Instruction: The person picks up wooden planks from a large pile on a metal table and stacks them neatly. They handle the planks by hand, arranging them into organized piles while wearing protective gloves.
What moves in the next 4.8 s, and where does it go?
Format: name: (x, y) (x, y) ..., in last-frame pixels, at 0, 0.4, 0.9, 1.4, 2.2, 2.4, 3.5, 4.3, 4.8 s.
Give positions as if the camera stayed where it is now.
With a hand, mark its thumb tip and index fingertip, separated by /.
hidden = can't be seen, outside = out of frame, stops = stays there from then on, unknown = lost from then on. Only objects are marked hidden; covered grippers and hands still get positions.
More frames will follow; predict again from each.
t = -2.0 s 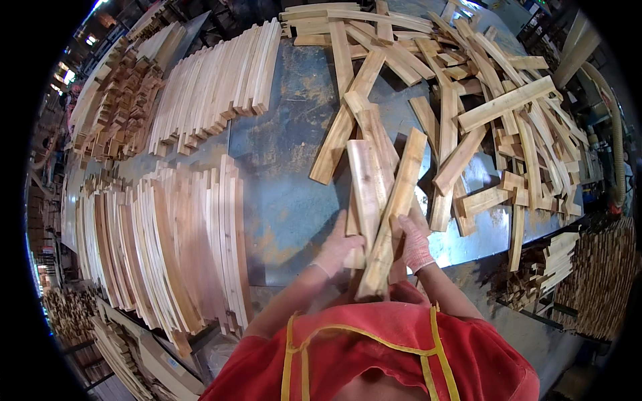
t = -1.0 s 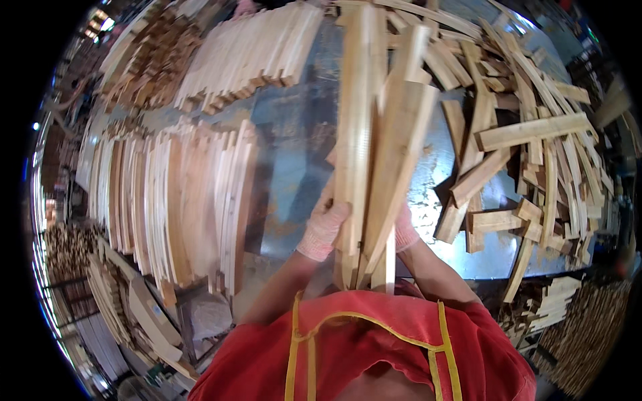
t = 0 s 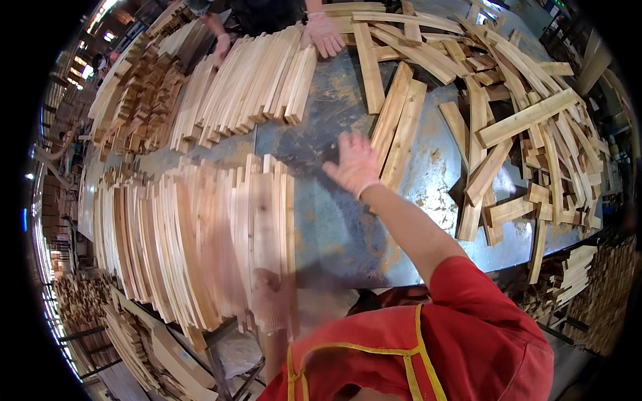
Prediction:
tan wooden plank: (389, 115) (403, 153) (411, 170) (407, 148) (403, 160) (402, 199) hidden hidden hidden
curved tan wooden plank: (404, 133) (412, 147) (398, 184) (443, 109) (483, 98) (483, 98) hidden hidden hidden
pair of narrow wooden planks: (476, 160) (476, 160) (476, 160) (476, 160) (486, 165) (487, 179) hidden hidden hidden
bunch of long curved planks: hidden hidden hidden hidden hidden hidden (394, 31) (411, 119) (392, 178)
left hand: (284, 284)/(263, 277) (312, 275)/(292, 258) (332, 270)/(309, 243) (292, 274)/(279, 258) (389, 220)/(380, 194) (389, 251)/(390, 226) (369, 163)/(353, 138) (410, 178)/(411, 175) (384, 238)/(380, 220)
right hand: (333, 169)/(343, 141) (424, 173)/(415, 159) (406, 213)/(387, 210) (441, 148)/(455, 134) (477, 173)/(499, 155) (477, 194)/(496, 170) (426, 79)/(427, 56) (425, 179)/(414, 173) (409, 226)/(395, 212)

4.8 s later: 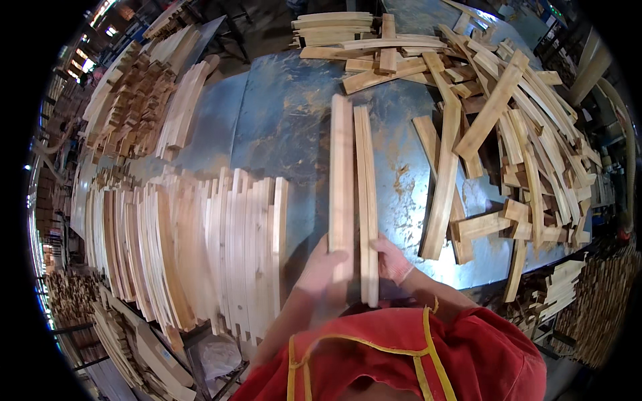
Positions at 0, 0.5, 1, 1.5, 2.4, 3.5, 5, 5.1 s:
bunch of long curved planks: (353, 195) (291, 242) (290, 244) (290, 244) hidden hidden hidden hidden
wide yellowish plank: (494, 104) (494, 104) (484, 108) (407, 167) (307, 256) hidden hidden hidden
long light wooden plank: (442, 180) (442, 180) (442, 180) (436, 176) (319, 248) hidden hidden hidden
knotty flat plank: hidden hidden hidden hidden (472, 135) (425, 227) hidden hidden
curved pale plank: hidden hidden hidden hidden (539, 212) (506, 244) (438, 177) (438, 177)
left hand: (344, 254)/(344, 235) (305, 278)/(277, 260) (364, 260)/(344, 233) (404, 235)/(384, 208) (330, 309)/(311, 289) (420, 261)/(414, 252) (436, 241)/(427, 217) (438, 231)/(426, 209)
right hand: (371, 243)/(360, 228) (308, 300)/(304, 288) (463, 132)/(467, 118) (421, 197)/(439, 174) (322, 304)/(328, 290) (517, 243)/(513, 232) (534, 116)/(542, 106) (524, 129)/(535, 111)

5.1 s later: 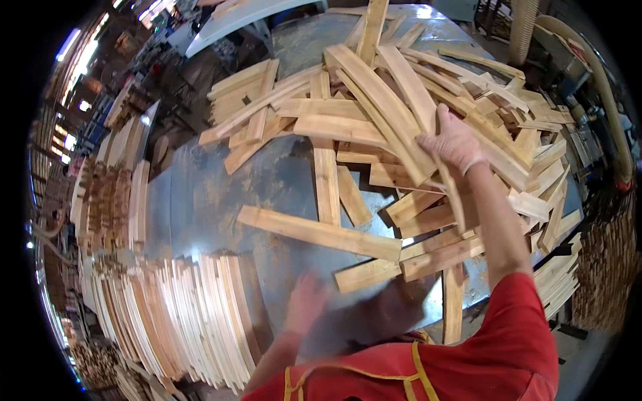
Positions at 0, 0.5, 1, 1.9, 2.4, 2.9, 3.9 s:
handful of curved planks: (396, 115) (289, 223) (273, 300) (284, 297) (267, 322) (269, 320) hidden
left hand: (328, 289)/(315, 268) (318, 285)/(300, 265) (291, 334)/(285, 318) (283, 312)/(288, 297) (273, 355)/(259, 349) (263, 369)/(269, 363) (211, 333)/(214, 323)
right hand: (419, 140)/(440, 105) (330, 248)/(333, 198) (288, 311)/(288, 299) (310, 241)/(303, 206) (286, 330)/(283, 306) (283, 324)/(284, 310) (280, 323)/(287, 302)

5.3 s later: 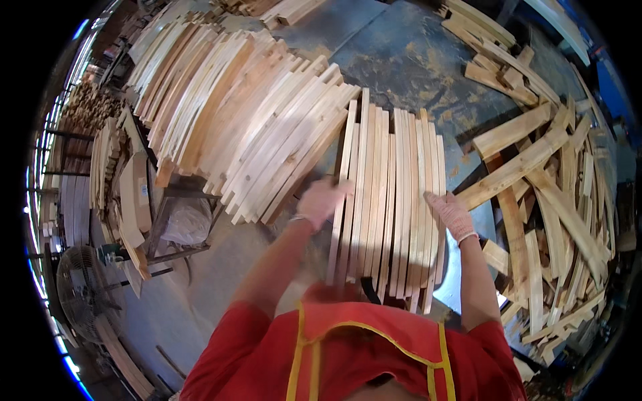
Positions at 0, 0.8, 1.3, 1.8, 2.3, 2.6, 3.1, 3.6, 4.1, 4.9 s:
wide bundle of aligned planks: (389, 200) (449, 120) (367, 183) (362, 185) (363, 176) stops
thin curved orange-tinted plank: hidden hidden hidden (373, 206) (333, 97) (172, 110) (171, 89) (219, 86) (218, 76) hidden
long tan plank: hidden hidden hidden hidden hidden hidden hidden hidden (381, 185) (342, 144)
left hand: (354, 190)/(333, 186) (364, 144)/(348, 79) (297, 184)/(299, 174) (342, 264)/(357, 268) (286, 215)/(294, 181) (187, 118)/(183, 116) (178, 94)/(180, 91) (226, 97)/(219, 85) (314, 164)/(307, 139) (261, 110)/(270, 89)
right hand: (427, 200)/(441, 200) (470, 183)/(482, 169) (408, 222)/(423, 205) (402, 216)/(425, 196) (359, 190)/(375, 146) (346, 123)/(364, 74) (414, 181)/(436, 161) (412, 194)/(428, 182) (400, 86)/(414, 72) (304, 197)/(319, 143)

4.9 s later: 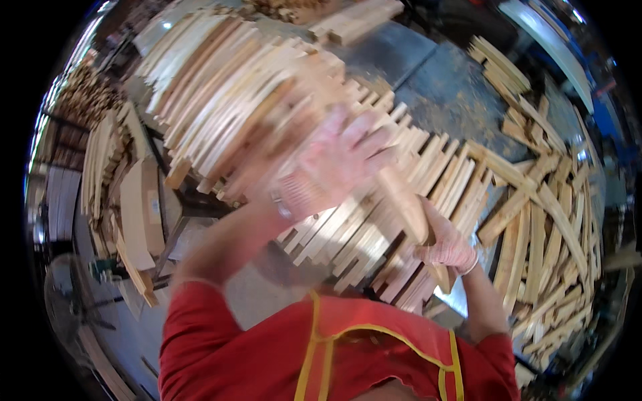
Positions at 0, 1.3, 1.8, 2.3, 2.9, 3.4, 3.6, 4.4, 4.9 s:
wide bundle of aligned planks: (411, 221) (418, 218) (440, 152) (401, 45) (390, 36) stops
long tan plank: (386, 180) (238, 132) (238, 132) hidden hidden hidden hidden hidden hidden
pair of tan planks: hidden (523, 185) (523, 185) (523, 185) (502, 153) (464, 115) (417, 144) (350, 182) hidden
yellowish wooden plank: hidden hidden hidden hidden hidden (538, 274) (486, 282) (373, 181) hidden
bundle of aligned pale planks: hidden hidden hidden hidden (307, 146) (307, 146) (307, 146) (323, 165) (364, 178)
left hand: (375, 161)/(385, 138) (349, 272)/(351, 261) (399, 166)/(388, 144) (357, 45)/(353, 38) (429, 157)/(440, 128) (471, 183)/(467, 164) (392, 195)/(383, 172) (242, 197)/(250, 200) (344, 203)/(328, 201)
right hand: (418, 255)/(411, 196) (457, 246)/(464, 238) (484, 184)/(479, 184) (440, 57)/(436, 61) (512, 169)/(520, 154) (538, 206)/(557, 205) (499, 280)/(518, 290) (371, 178)/(375, 174) (392, 199)/(410, 196)

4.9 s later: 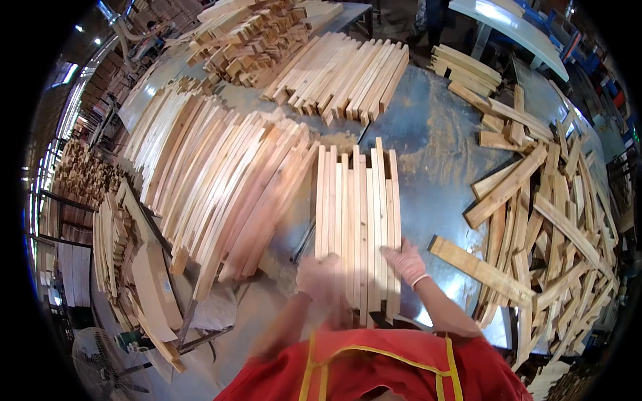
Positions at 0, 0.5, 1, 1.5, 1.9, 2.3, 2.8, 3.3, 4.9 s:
bundle of aligned pale planks: (357, 231) (404, 147) (366, 78) (361, 72) stops
pair of long wooden planks: hidden hidden hidden (552, 291) (536, 295) (477, 259) (338, 222) (320, 203) hidden
small bunch of orange-tan planks: hidden hidden hidden hidden hidden hidden (477, 257) (496, 254) (408, 234)
left hand: (337, 264)/(324, 263) (377, 162)/(355, 139) (340, 78)/(333, 64) (394, 237)/(407, 210) (436, 276)/(432, 251) (424, 288)/(419, 248) (326, 255)/(327, 237) (308, 244)/(302, 219) (363, 287)/(362, 247)
right hand: (383, 250)/(403, 240) (426, 160)/(428, 157) (374, 114)/(380, 107) (501, 263)/(519, 254) (545, 288)/(561, 295) (475, 258)/(494, 252) (321, 234)/(345, 222) (480, 245)/(503, 244) (498, 282)/(511, 288)

